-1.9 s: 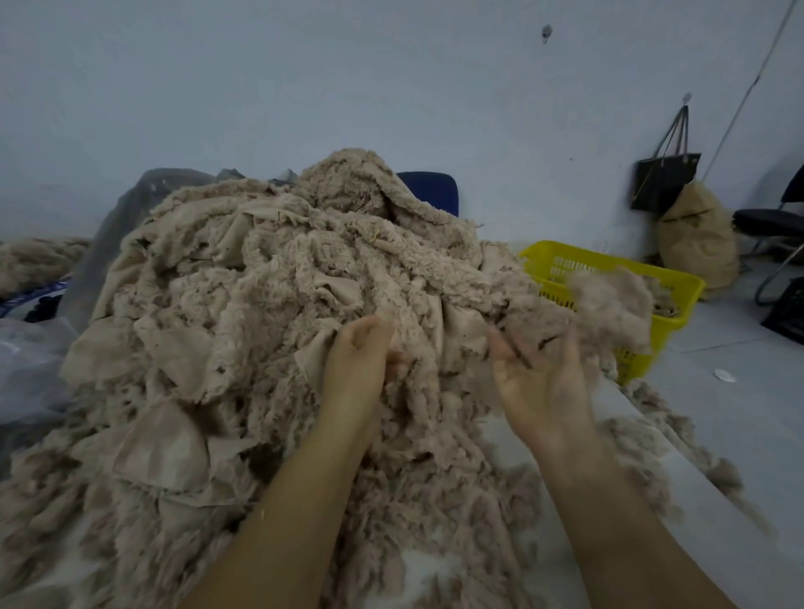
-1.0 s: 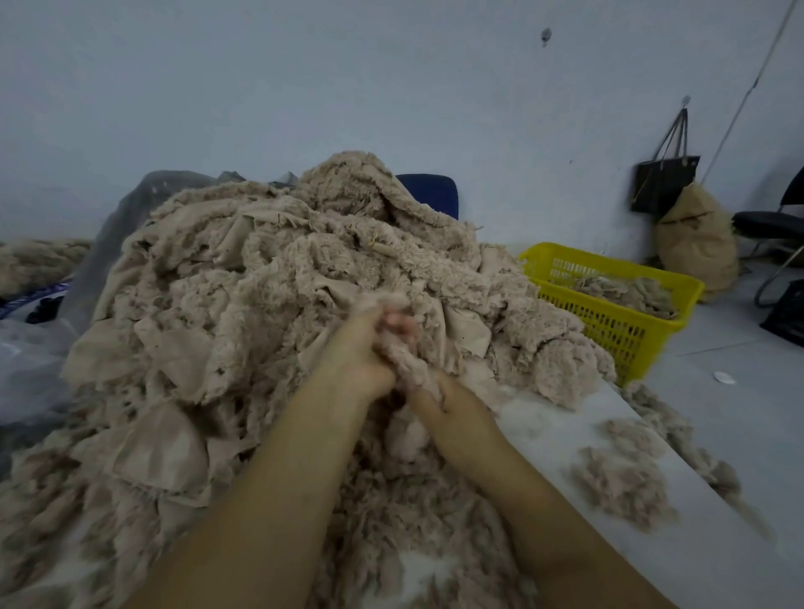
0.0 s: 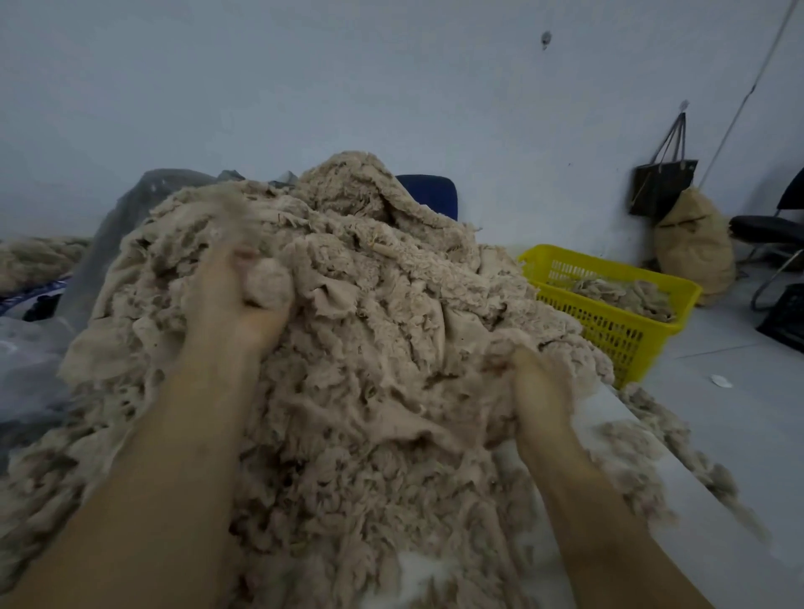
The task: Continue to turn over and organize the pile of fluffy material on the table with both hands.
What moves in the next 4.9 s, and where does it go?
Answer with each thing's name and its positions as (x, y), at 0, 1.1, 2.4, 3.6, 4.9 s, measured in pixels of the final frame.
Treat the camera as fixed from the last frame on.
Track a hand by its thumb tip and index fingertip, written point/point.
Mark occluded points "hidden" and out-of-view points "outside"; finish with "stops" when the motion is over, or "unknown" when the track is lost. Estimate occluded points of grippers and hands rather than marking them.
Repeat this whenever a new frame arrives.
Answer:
beige plush fabric piece: (492, 383) (443, 347) (422, 407) (373, 347) (403, 367)
left hand: (275, 240)/(297, 241) (473, 360)/(453, 362) (444, 346)/(447, 367) (373, 297)/(403, 316) (393, 313)/(428, 325)
right hand: (508, 355)/(483, 371) (443, 358)/(432, 373) (472, 337)/(440, 335) (460, 333)/(419, 340) (450, 349)/(452, 360)

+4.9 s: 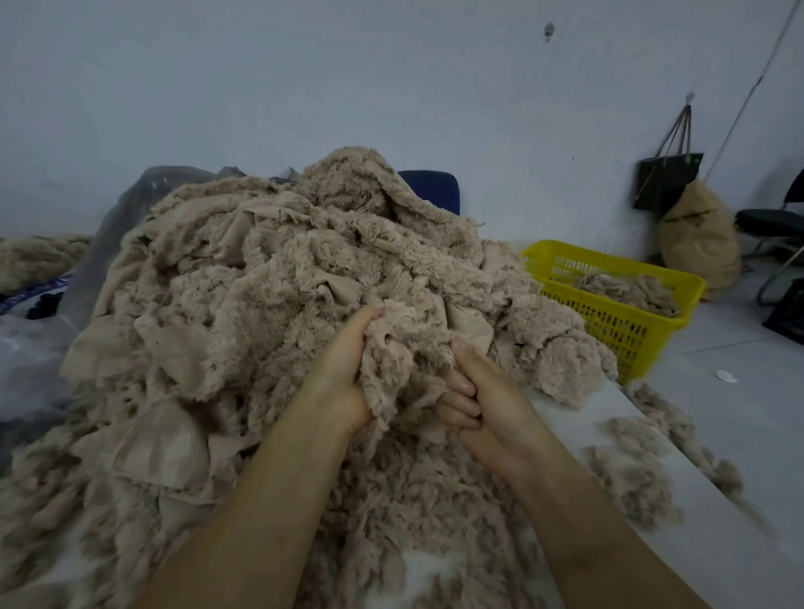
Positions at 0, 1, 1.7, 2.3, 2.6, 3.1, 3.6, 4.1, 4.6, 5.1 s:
beige plush fabric piece: (404, 362) (285, 287) (582, 294) hidden hidden hidden hidden hidden hidden hidden
beige plush fabric piece: hidden hidden hidden (423, 382) (407, 375) (389, 356) (368, 367) (416, 355) (347, 341) (372, 340)
left hand: (394, 308)/(429, 320) (276, 280)/(303, 279) (426, 326)/(431, 337) (443, 366)/(444, 390) (384, 302)/(410, 325) (353, 306)/(380, 315) (263, 311)/(263, 319) (386, 266)/(404, 282) (293, 269)/(299, 290) (316, 266)/(303, 282)
right hand: (452, 343)/(454, 355) (405, 370)/(417, 423) (563, 306)/(517, 316) (409, 345)/(394, 362) (405, 339)/(423, 372) (419, 332)/(426, 362) (498, 300)/(474, 300) (435, 370)/(423, 383) (503, 332)/(485, 369) (446, 331)/(437, 362)

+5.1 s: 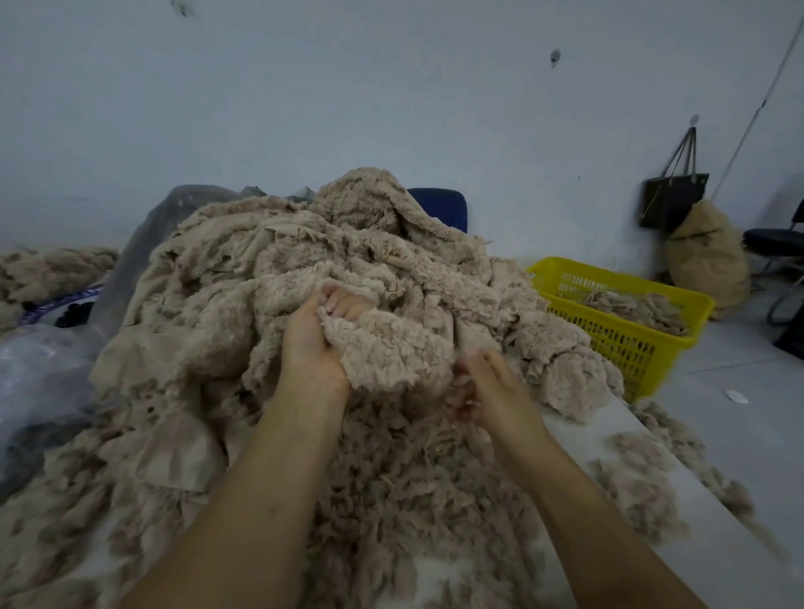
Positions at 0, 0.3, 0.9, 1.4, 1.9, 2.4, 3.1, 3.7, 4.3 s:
beige plush fabric piece: (387, 352) (381, 349) (316, 332) (424, 351) (474, 441) (431, 410) (426, 398) (466, 361) (657, 352)
left hand: (335, 281)/(324, 296) (339, 281)/(326, 296) (273, 275)/(260, 290) (410, 297)/(432, 306) (477, 352)/(491, 375) (460, 348)/(458, 389) (434, 339)/(434, 372) (403, 303)/(411, 319) (469, 350)/(454, 319)
right hand: (457, 344)/(448, 374) (436, 352)/(432, 383) (522, 375)/(543, 415) (426, 368)/(418, 379) (450, 333)/(443, 383) (484, 275)/(455, 307) (463, 298)/(449, 340) (482, 319)/(456, 338) (607, 322)/(550, 336)

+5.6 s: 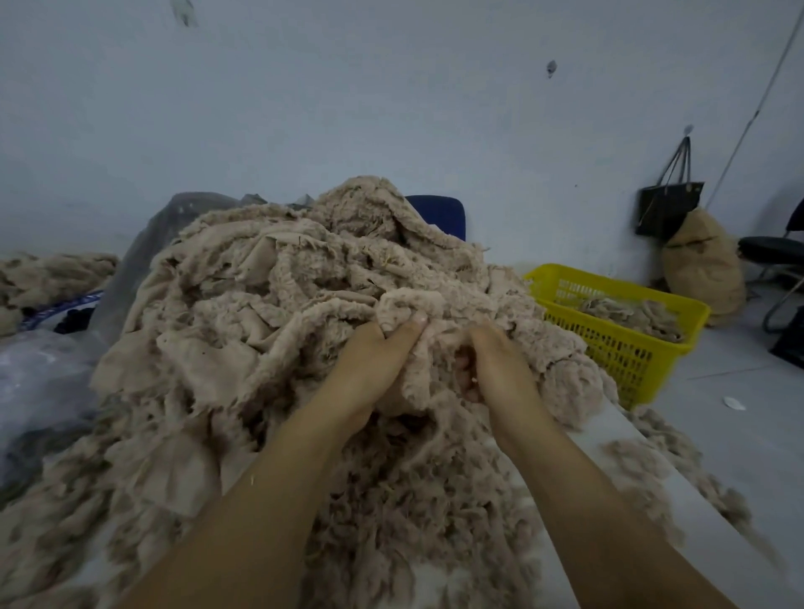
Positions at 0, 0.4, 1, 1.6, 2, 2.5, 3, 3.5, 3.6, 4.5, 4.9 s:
beige plush fabric piece: (421, 342) (438, 367) (355, 334) (429, 339) (442, 307) (387, 332) (387, 320) (563, 345) (611, 348) hidden hidden
left hand: (425, 311)/(437, 331) (414, 324)/(430, 356) (318, 280)/(339, 301) (425, 289)/(450, 303) (428, 319)/(454, 327) (305, 250)/(319, 274) (421, 266)/(435, 302) (375, 280)/(393, 287) (352, 276)/(364, 285) (323, 330)/(332, 319) (275, 314)/(279, 311)
right hand: (465, 322)/(454, 346) (476, 294)/(466, 319) (471, 324)/(474, 393) (422, 329)/(407, 328) (431, 318)/(409, 334) (450, 366)/(436, 354) (413, 331)/(417, 290) (605, 323)/(556, 325) (596, 351)/(556, 352) (523, 329)/(519, 349) (577, 332)/(574, 349)

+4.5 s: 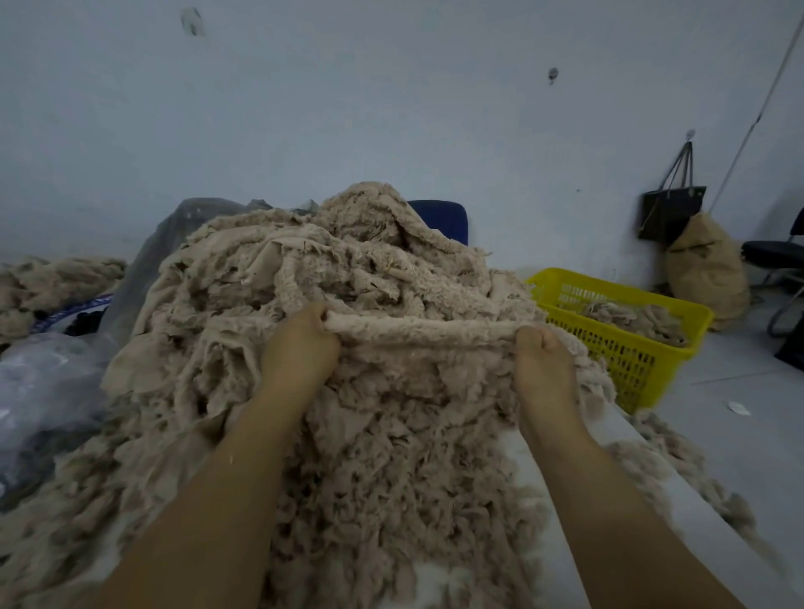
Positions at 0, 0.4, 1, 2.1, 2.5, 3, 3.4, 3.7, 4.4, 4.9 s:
beige plush fabric piece: (421, 342) (422, 345) (462, 350) (402, 356) (425, 359) (421, 387) (466, 356) (452, 356) (409, 382) (385, 372)
left hand: (327, 333)/(336, 322) (280, 317)/(284, 314) (448, 335)/(448, 292) (367, 299)/(389, 312) (416, 335)/(432, 330) (428, 356)/(408, 382) (336, 286)/(343, 296) (455, 323)/(460, 355) (393, 266)/(435, 273) (334, 255)/(387, 276)
right hand: (523, 332)/(519, 351) (576, 336)/(573, 352) (453, 314)/(437, 314) (497, 345)/(491, 356) (462, 315)/(451, 329) (440, 305)/(467, 351) (521, 290)/(503, 295) (473, 294)/(457, 304) (415, 316)/(406, 334) (445, 350)/(446, 376)

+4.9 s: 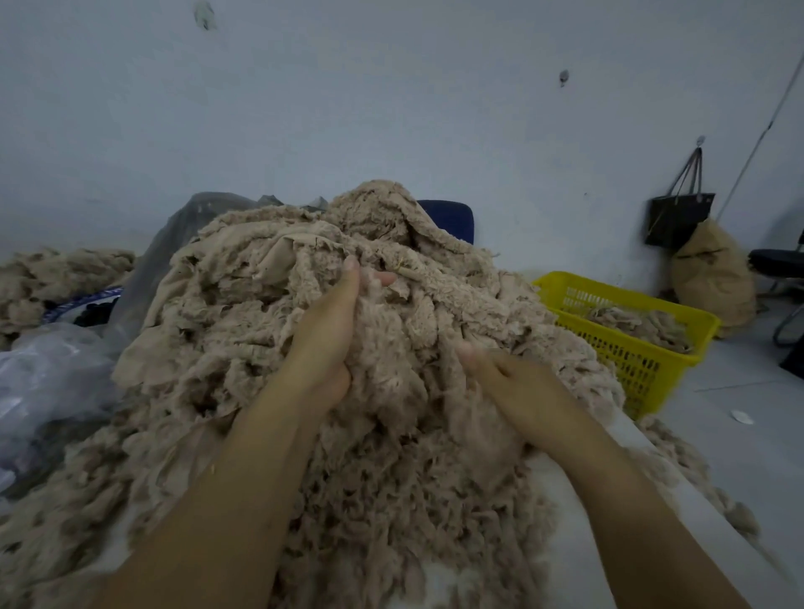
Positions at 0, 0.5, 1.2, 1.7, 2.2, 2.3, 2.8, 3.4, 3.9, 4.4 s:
beige plush fabric piece: (402, 370) (486, 357) (495, 355) (487, 329) (387, 340) (385, 339) (404, 417) (577, 366) (589, 375) (589, 375)
beige plush fabric piece: hidden hidden hidden hidden hidden hidden hidden (367, 379) (448, 356) (476, 339)
left hand: (350, 253)/(402, 275) (413, 354)/(409, 366) (463, 353)/(452, 370) (496, 377)/(491, 354) (357, 270)/(398, 289) (345, 271)/(382, 293) (482, 340)/(459, 373) (329, 316)/(320, 347) (442, 359)/(441, 369) (338, 329)/(334, 341)
right hand: (461, 351)/(457, 377) (502, 296)/(485, 305) (538, 278)/(483, 291) (538, 257)/(487, 256) (441, 346)/(446, 387) (471, 331)/(480, 371) (416, 412)/(414, 350) (512, 355)/(552, 339) (479, 326)/(462, 338) (582, 311)/(573, 299)

